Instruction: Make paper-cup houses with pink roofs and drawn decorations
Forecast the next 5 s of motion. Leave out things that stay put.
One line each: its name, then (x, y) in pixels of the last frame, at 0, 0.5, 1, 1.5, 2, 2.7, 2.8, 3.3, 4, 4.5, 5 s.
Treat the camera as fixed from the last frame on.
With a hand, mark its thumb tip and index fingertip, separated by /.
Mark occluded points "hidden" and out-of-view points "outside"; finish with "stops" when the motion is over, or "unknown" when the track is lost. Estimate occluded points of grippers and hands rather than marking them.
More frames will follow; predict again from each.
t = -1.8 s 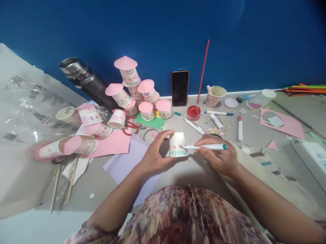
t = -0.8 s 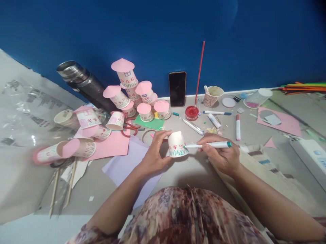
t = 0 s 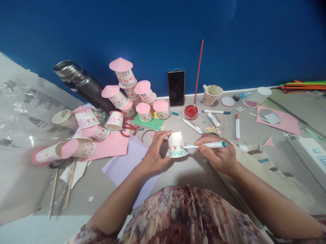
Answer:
white marker with green end: (205, 146) (212, 140) (212, 144) (210, 144) (211, 143) (193, 137) (193, 138) (204, 138) (208, 147) (208, 147) (212, 141)
left hand: (171, 155)/(174, 133) (174, 155)/(170, 133) (177, 157)/(172, 134) (177, 157)/(172, 134) (176, 157)/(171, 134) (182, 166)/(174, 135) (181, 167)/(174, 134) (177, 165)/(174, 134) (177, 166)/(174, 136) (178, 167)/(175, 136) (178, 162)/(173, 134)
right hand: (198, 144)/(194, 148) (207, 138)/(202, 141) (206, 142)/(201, 145) (204, 143)/(199, 146) (205, 142)/(200, 146) (183, 165)/(185, 132) (183, 164)/(183, 133) (196, 152)/(193, 135) (202, 148)/(196, 149) (201, 148)/(196, 150) (208, 140)/(202, 142)

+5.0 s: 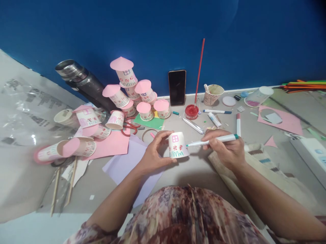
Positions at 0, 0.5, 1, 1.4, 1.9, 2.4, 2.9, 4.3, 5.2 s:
white paper cup with drawn windows, flowers and grass: (178, 145) (177, 141) (175, 148) (175, 148) (175, 148) (175, 148) (175, 148) (171, 135) (172, 136)
white marker with green end: (213, 140) (227, 147) (240, 159) (223, 150) (207, 155) (195, 173) (204, 166) (215, 119) (215, 120)
blue marker cap: (146, 157) (146, 157) (146, 157) (148, 158) (150, 159) (169, 162) (174, 163) (204, 113) (204, 112)
left hand: (178, 161)/(173, 133) (182, 161)/(178, 139) (130, 135)/(127, 137) (148, 150)/(150, 152) (149, 162)/(149, 160) (169, 165)/(171, 165) (176, 163)/(180, 162) (170, 144)/(165, 125) (170, 143)/(170, 129)
right hand: (208, 139)/(202, 142) (208, 128)/(203, 133) (211, 125)/(205, 130) (207, 125)/(203, 130) (209, 133)/(203, 136) (194, 154)/(191, 155) (190, 156)/(187, 160) (217, 129)/(207, 123) (246, 108)/(241, 111)

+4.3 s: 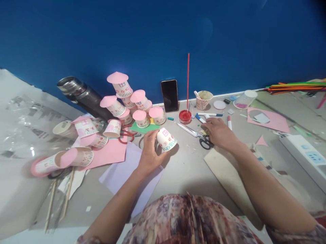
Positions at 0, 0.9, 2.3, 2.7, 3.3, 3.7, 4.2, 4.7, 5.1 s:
white paper cup with drawn windows, flowers and grass: (166, 140) (167, 141) (170, 145) (170, 145) (172, 144) (167, 136) (163, 134) (162, 135) (166, 137)
white marker with pink end: (230, 123) (230, 127) (192, 159) (228, 124) (208, 128) (207, 127) (190, 121) (187, 119) (192, 130)
left hand: (166, 149)/(160, 130) (166, 147)/(165, 134) (177, 168)/(175, 174) (154, 163)/(154, 174) (176, 159)/(174, 139) (167, 145)/(161, 126) (165, 142)/(155, 126) (164, 144)/(157, 127) (163, 148)/(159, 129)
right hand: (211, 131)/(201, 127) (235, 111)/(231, 114) (191, 175)/(182, 167) (225, 113)/(219, 128) (207, 118)/(200, 128) (202, 124)/(197, 127) (188, 119)/(185, 122) (188, 114)/(186, 121) (187, 129)/(186, 133)

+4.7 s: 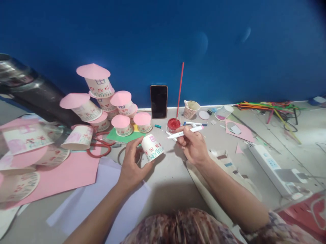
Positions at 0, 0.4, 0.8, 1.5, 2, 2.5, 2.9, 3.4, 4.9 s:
white paper cup with drawn windows, flowers and grass: (152, 147) (156, 149) (156, 152) (156, 152) (156, 153) (156, 153) (156, 154) (155, 156) (157, 159)
white marker with pink end: (185, 132) (189, 144) (183, 153) (182, 153) (180, 157) (180, 156) (182, 157) (179, 162) (178, 167)
left hand: (153, 157)/(146, 138) (152, 163)/(149, 141) (152, 164)/(151, 141) (151, 165)/(152, 142) (154, 166)/(153, 143) (155, 166)/(154, 143) (162, 165)/(154, 143) stops
right hand: (186, 127)/(181, 133) (182, 142)/(180, 146) (174, 154)/(173, 156) (173, 153)/(173, 159) (171, 157)/(171, 162) (171, 156)/(171, 163) (173, 157)/(172, 163) (169, 161)/(169, 170) (166, 166)/(167, 174)

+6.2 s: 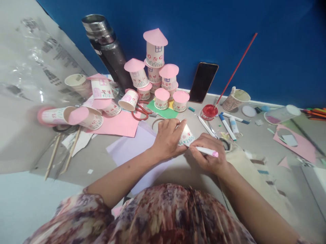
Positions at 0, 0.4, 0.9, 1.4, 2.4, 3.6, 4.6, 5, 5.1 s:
white paper cup with drawn windows, flowers and grass: (185, 136) (185, 136) (189, 137) (195, 131) (187, 127) (186, 130) (185, 132) stops
white marker with pink end: (203, 150) (217, 141) (197, 123) (204, 123) (222, 138) (217, 141) (215, 143) (213, 145) (212, 144)
left hand: (194, 148)/(187, 120) (192, 144)/(188, 120) (194, 148)/(194, 121) (191, 147)/(190, 118) (181, 138)/(185, 116) (181, 141)/(186, 120) (185, 142)/(188, 121) (188, 144)/(188, 122) (189, 144)/(188, 122)
right hand: (189, 146)/(190, 152) (204, 138)/(200, 135) (188, 149)/(190, 126) (201, 147)/(201, 120) (210, 136)/(209, 140) (205, 139)/(204, 143) (203, 141)/(202, 145) (201, 142)/(200, 147) (201, 142)/(200, 147)

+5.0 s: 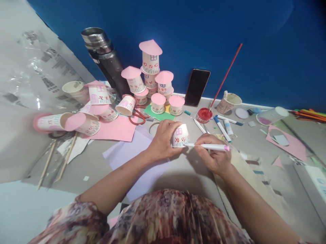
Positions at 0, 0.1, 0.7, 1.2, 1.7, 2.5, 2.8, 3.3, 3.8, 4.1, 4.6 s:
white paper cup with drawn windows, flowers and grass: (180, 136) (180, 136) (180, 137) (180, 138) (180, 139) (180, 138) (183, 130) (184, 130) (186, 133) (183, 139) (182, 131)
white marker with pink end: (207, 146) (207, 146) (207, 148) (205, 147) (202, 149) (214, 142) (221, 134) (206, 128) (202, 130) (194, 135) (225, 137)
left hand: (184, 146)/(184, 125) (185, 147)/(184, 125) (184, 147)/(183, 126) (184, 148)/(183, 127) (182, 147)/(183, 127) (184, 147)/(183, 126) (183, 142)/(178, 121) (186, 146)/(182, 121) (185, 151)/(185, 121) (181, 154)/(184, 126) (181, 148)/(177, 122)
right hand: (196, 145)/(195, 149) (196, 145)/(195, 149) (195, 145)/(194, 150) (194, 145)/(194, 150) (191, 147)/(191, 152) (202, 140)/(200, 140) (211, 130)/(208, 129) (193, 147)/(200, 119) (186, 151)/(195, 120) (183, 155)/(189, 125) (215, 135)/(208, 137)

